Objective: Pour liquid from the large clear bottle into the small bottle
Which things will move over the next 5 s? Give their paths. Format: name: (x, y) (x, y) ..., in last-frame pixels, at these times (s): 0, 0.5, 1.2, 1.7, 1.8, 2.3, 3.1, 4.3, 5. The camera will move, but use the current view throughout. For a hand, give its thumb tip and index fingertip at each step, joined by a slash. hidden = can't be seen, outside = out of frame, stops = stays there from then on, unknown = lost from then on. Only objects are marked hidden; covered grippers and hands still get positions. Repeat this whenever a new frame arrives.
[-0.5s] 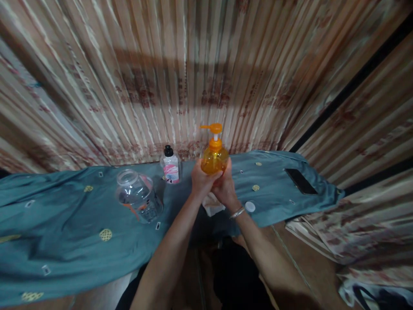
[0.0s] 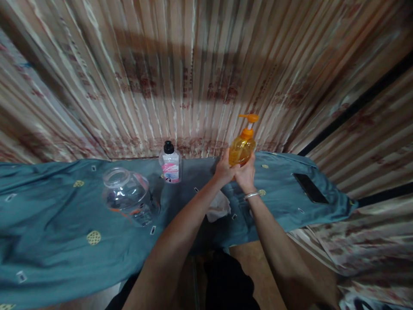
orange pump bottle: (242, 149) (244, 153) (241, 161) stops
white tissue: (219, 207) (219, 207) (212, 208) (211, 211) (212, 210) (208, 221) (180, 269) stops
small clear bottle with pink label: (170, 167) (170, 167) (170, 167) (170, 167) (170, 167) (170, 167) (171, 168) (182, 209) (181, 207)
black bottle cap: (168, 147) (168, 147) (168, 147) (168, 147) (168, 147) (168, 147) (168, 148) (168, 199) (167, 195)
right hand: (230, 163)/(248, 150) (229, 165)/(249, 155) (217, 189)/(227, 177) (216, 196)/(216, 184) (218, 197)/(218, 185) (207, 190)/(209, 177) (160, 164)/(172, 145) (167, 193)/(172, 189) (168, 194)/(177, 186)

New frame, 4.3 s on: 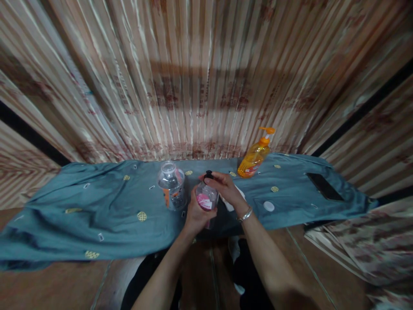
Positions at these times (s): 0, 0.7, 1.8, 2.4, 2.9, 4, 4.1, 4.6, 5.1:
small clear bottle with pink label: (206, 197) (205, 196) (205, 196) (206, 196) (206, 194) (205, 195) (207, 195) (241, 182) (239, 183)
black bottle cap: (208, 177) (206, 175) (207, 175) (209, 176) (233, 167) (260, 194) stops
left hand: (215, 208)/(200, 186) (214, 207)/(198, 186) (214, 206)/(198, 185) (215, 206)/(199, 185) (215, 207)/(199, 185) (216, 209)/(194, 183) (216, 211)/(194, 184) (181, 209)/(170, 203) (185, 202)/(167, 192)
right hand: (200, 180)/(200, 180) (200, 181)/(203, 178) (198, 180)/(205, 174) (199, 183)/(207, 173) (226, 171)/(226, 168) (200, 205)/(205, 189) (200, 207)/(205, 193) (233, 183)/(239, 184) (231, 185)/(240, 187)

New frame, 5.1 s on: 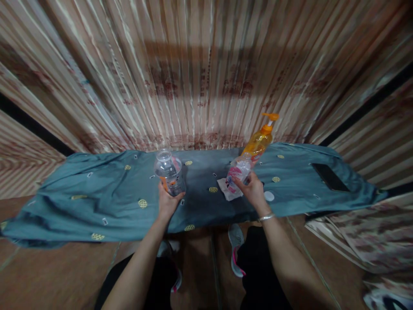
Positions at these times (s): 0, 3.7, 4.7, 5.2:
small clear bottle with pink label: (238, 173) (228, 171) (227, 174) (226, 175)
large clear bottle: (170, 174) (179, 175) (177, 178) (176, 180)
left hand: (185, 191)/(167, 181) (152, 180)/(157, 180) (150, 178)/(158, 178) (148, 178)/(158, 174)
right hand: (230, 175)/(240, 177) (226, 185)/(232, 173) stops

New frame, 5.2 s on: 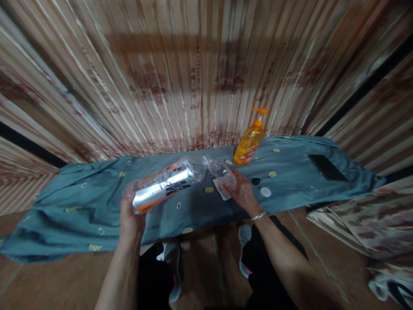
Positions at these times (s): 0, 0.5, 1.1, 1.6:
left hand: (136, 186)/(149, 181) (131, 190)/(136, 187) (133, 186)/(133, 183) (135, 178)/(138, 178)

